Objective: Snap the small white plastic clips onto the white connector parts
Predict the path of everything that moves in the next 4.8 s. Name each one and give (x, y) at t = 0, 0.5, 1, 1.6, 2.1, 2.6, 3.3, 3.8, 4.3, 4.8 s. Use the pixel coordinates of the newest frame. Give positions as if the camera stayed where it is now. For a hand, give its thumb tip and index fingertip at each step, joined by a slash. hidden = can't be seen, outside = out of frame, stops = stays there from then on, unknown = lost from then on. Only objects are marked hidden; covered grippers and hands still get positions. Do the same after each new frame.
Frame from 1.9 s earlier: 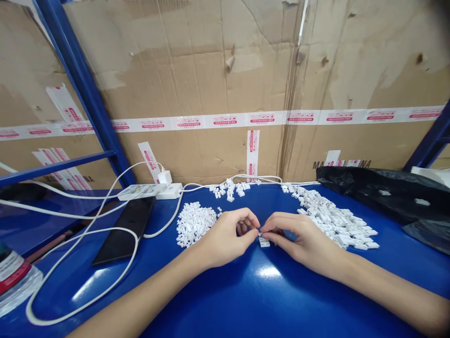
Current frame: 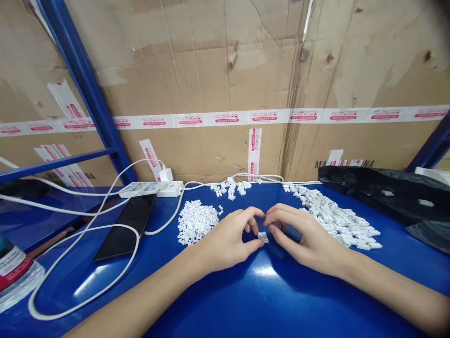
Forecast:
white plastic connector part: (264, 238) (263, 237) (262, 237) (262, 236) (261, 237) (262, 235) stops
left hand: (265, 243)/(268, 221) (264, 243)/(266, 226) (264, 242)/(265, 227) (263, 242)/(264, 226) (249, 222)/(254, 212) (221, 209)/(218, 215) (257, 223)/(262, 227) (264, 228)/(261, 223) (255, 226)/(262, 221) (257, 234)/(266, 226)
right hand: (272, 229)/(266, 234) (270, 236)/(264, 233) (271, 238)/(263, 234) (269, 239)/(264, 241) (268, 242)/(258, 237) (267, 240)/(256, 235) (266, 233)/(258, 225) (268, 231)/(260, 234) (267, 230)/(264, 239) (268, 232)/(265, 243)

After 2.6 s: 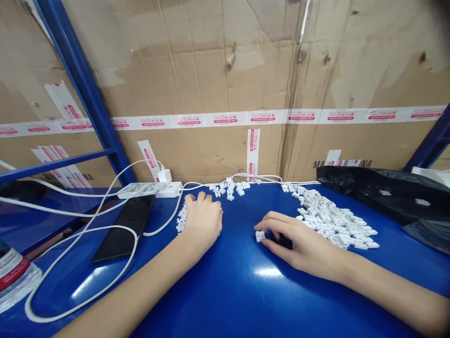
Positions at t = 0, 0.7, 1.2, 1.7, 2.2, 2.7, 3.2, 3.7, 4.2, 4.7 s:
left hand: (220, 209)/(217, 215) (256, 223)/(260, 228) (262, 228)/(259, 224) (254, 226)/(261, 222) (255, 234)/(264, 226) (255, 235)/(264, 226) (255, 235)/(261, 229) (255, 234)/(262, 229) (255, 234)/(262, 229) (249, 223)/(254, 213)
right hand: (266, 240)/(255, 236) (265, 234)/(257, 226) (266, 231)/(259, 234) (265, 230)/(263, 240) (267, 232)/(263, 243) (269, 234)/(262, 244) (270, 235)/(260, 232) (272, 238)/(262, 236) (271, 240)/(263, 241) (270, 243)/(260, 228)

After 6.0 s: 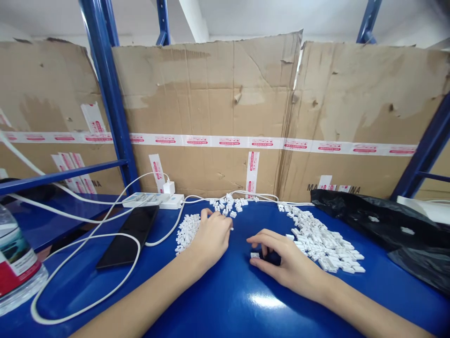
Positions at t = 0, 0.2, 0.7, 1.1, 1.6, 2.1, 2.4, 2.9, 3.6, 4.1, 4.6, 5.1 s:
small white plastic clip: hidden (246, 232) (253, 241) (254, 243) (254, 248) (254, 250) (255, 250) (255, 252) (256, 254) hidden hidden hidden
left hand: (226, 227)/(232, 234) (240, 233)/(243, 239) (254, 245)/(251, 251) (252, 247)/(253, 249) (248, 245)/(257, 244) (250, 246)/(257, 247) (251, 248)/(257, 252) (250, 248)/(256, 254) (247, 251)/(258, 253) (243, 255)/(255, 257) (238, 259)/(255, 255) (237, 260)/(255, 255)
right hand: (253, 259)/(246, 247) (256, 243)/(253, 245) (256, 241)/(254, 248) (254, 244)/(254, 250) (257, 249)/(259, 256) (259, 253)/(261, 259) (259, 253)/(260, 258) (259, 255)/(260, 260) (259, 256)/(261, 262) (261, 243)/(262, 259) stops

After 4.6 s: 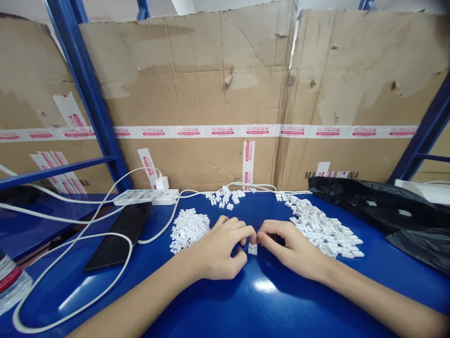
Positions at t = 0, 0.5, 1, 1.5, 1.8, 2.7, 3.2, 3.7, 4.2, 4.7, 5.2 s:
left hand: (235, 252)/(253, 247) (233, 253)/(252, 247) (231, 255)/(253, 249) (229, 255)/(254, 248) (229, 255)/(254, 250) (213, 211)/(209, 214) (211, 215)/(208, 217) (204, 216)/(206, 219) (204, 215)/(208, 218) (205, 212)/(213, 211) (226, 219)/(238, 224)
right hand: (257, 233)/(260, 249) (259, 233)/(259, 248) (265, 236)/(256, 243) (271, 240)/(256, 242) (270, 240)/(255, 242) (252, 257)/(250, 247) (254, 253)/(258, 252) stops

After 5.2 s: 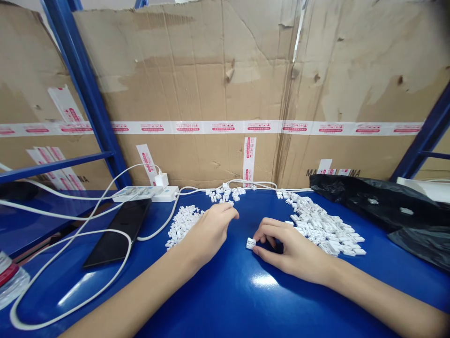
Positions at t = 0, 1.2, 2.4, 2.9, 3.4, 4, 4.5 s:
left hand: (226, 217)/(238, 221) (249, 233)/(257, 237) stops
right hand: (257, 249)/(258, 249) (256, 240)/(253, 244) stops

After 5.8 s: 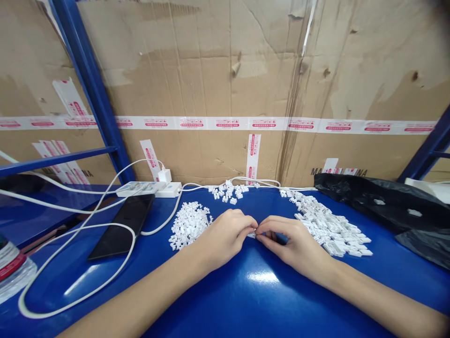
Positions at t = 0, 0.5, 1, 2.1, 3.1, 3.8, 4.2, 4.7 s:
small white plastic clip: (254, 230) (253, 230) (253, 230) (251, 230) (255, 221) (259, 224) (256, 226) (258, 227)
left hand: (252, 228)/(259, 233) (251, 226)/(259, 230) (250, 227)/(260, 229) (246, 233)/(245, 234) (256, 221)/(252, 216) (253, 222)/(252, 219) (255, 236)/(248, 235) (252, 232)/(259, 231)
right hand: (259, 235)/(256, 242) (259, 236)/(254, 241) (257, 234)/(256, 242) (261, 235)/(255, 239) (259, 230)/(257, 226) (260, 229)/(256, 224) (259, 230)/(254, 227) (259, 233)/(255, 230)

